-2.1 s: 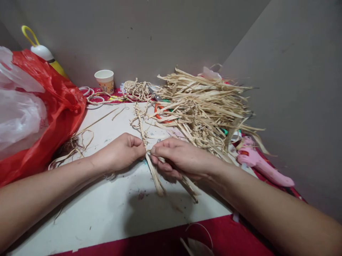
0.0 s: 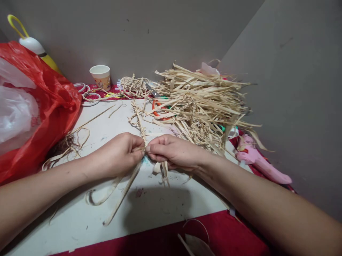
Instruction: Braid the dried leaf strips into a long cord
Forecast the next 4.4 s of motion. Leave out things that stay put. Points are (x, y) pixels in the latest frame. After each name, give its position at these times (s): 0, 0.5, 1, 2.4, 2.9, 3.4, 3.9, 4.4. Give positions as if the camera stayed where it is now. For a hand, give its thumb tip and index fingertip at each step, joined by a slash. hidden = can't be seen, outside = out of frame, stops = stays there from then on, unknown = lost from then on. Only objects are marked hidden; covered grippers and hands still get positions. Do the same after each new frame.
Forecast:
braided dried leaf cord: (144, 138) (144, 140) (143, 141) (143, 136) (141, 143) (135, 139) (139, 144) (140, 142)
left hand: (145, 154)/(138, 162) (147, 169)/(147, 174) (142, 180)/(149, 179) (148, 152)/(143, 161) (152, 158)/(146, 169) (144, 157)/(136, 167) (143, 157)/(137, 167) (148, 157)/(138, 165)
right hand: (147, 151)/(155, 159) (146, 153)/(160, 157) (143, 154)/(145, 161) (145, 157)/(147, 162) (144, 164)/(151, 169) (149, 158)/(155, 167) (145, 173)/(151, 185) (160, 192)/(177, 206)

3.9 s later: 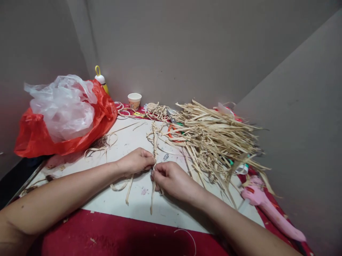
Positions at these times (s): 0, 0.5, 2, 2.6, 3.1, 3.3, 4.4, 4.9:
single dried leaf strip: hidden hidden (206, 180) (189, 173) (186, 195) (156, 191) (172, 181) (173, 183)
right hand: (155, 175)/(158, 185) (164, 182)/(174, 196) (195, 152)/(206, 161) (185, 152)/(194, 159) (177, 181)/(178, 183) (159, 179)/(162, 179) (182, 151)/(184, 157) (167, 166)/(169, 170)

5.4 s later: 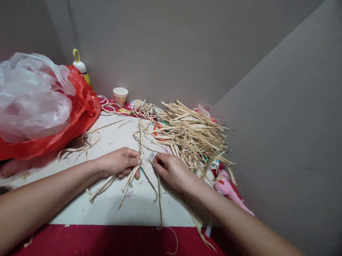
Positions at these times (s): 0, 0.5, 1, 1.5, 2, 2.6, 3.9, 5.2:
left hand: (146, 161)/(139, 167) (148, 161)/(142, 168) (149, 161)/(143, 170) (149, 162)/(142, 172) (150, 163)/(140, 173) (146, 163)/(140, 171) (146, 163)/(144, 172) (141, 164)/(141, 172)
right hand: (156, 164)/(157, 168) (151, 164)/(152, 162) (143, 162)/(148, 165) (144, 163)/(143, 165) (145, 164)/(149, 173) (145, 163)/(146, 171) (146, 163)/(145, 171) (144, 164)/(149, 172)

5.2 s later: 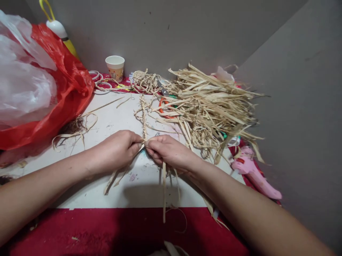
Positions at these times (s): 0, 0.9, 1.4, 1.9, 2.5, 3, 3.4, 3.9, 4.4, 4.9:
left hand: (142, 147)/(143, 156) (137, 160)/(138, 162) (145, 190)/(147, 192) (134, 147)/(132, 146) (146, 145)/(144, 154) (148, 144)/(138, 150) (147, 145)/(144, 156) (148, 146)/(142, 156) (151, 146)/(143, 156) (150, 139)/(144, 150)
right hand: (145, 146)/(152, 155) (143, 145)/(158, 155) (143, 145)/(145, 154) (145, 143)/(150, 151) (146, 146)/(149, 154) (147, 147)/(159, 156) (150, 144)/(154, 153) (145, 155)/(148, 170) (145, 158)/(148, 170) (157, 137)/(159, 145)

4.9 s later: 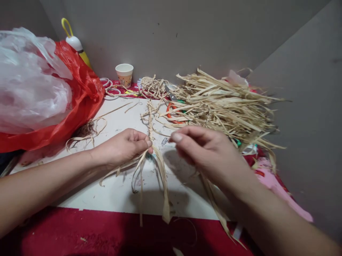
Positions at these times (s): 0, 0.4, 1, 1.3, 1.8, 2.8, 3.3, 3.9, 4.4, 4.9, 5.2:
braided dried leaf cord: (150, 134) (153, 137) (153, 139) (152, 136) (152, 137) (150, 153) (150, 136) (151, 138) stops
left hand: (158, 144)/(152, 155) (158, 150)/(153, 160) (159, 149)/(151, 158) (158, 148)/(152, 158) (150, 151)/(141, 159) (140, 111)/(136, 123) (155, 157)/(158, 160) (152, 153)/(148, 159) (152, 155)/(149, 162) (152, 157)/(151, 169) (155, 157)/(149, 167)
right hand: (166, 144)/(167, 151) (152, 159)/(157, 162) (152, 150)/(166, 160) (152, 148)/(168, 158) (154, 155)/(163, 165) (151, 150)/(158, 164) (152, 151)/(159, 160) (151, 153)/(157, 165) (154, 158)/(164, 167) (149, 163)/(148, 173) (150, 164)/(151, 180)

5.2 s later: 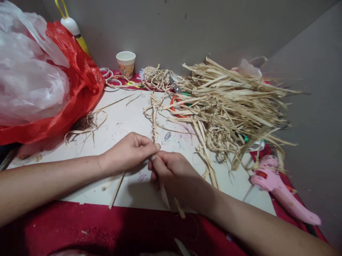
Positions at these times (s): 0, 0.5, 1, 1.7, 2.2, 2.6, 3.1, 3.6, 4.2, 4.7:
left hand: (158, 153)/(152, 163) (158, 150)/(155, 157) (155, 153)/(151, 163) (149, 165)/(148, 166) (138, 204)/(134, 209) (156, 146)/(155, 154) (149, 153)/(148, 162) (154, 152)/(145, 160) (156, 152)/(145, 163) (162, 142)/(158, 151)
right hand: (152, 160)/(153, 175) (161, 140)/(159, 148) (153, 150)/(164, 162) (154, 150)/(169, 159) (153, 149)/(152, 157) (155, 149)/(156, 157) (151, 155)/(152, 161) (153, 155)/(154, 166) (153, 165)/(156, 177) (163, 211)/(185, 226)

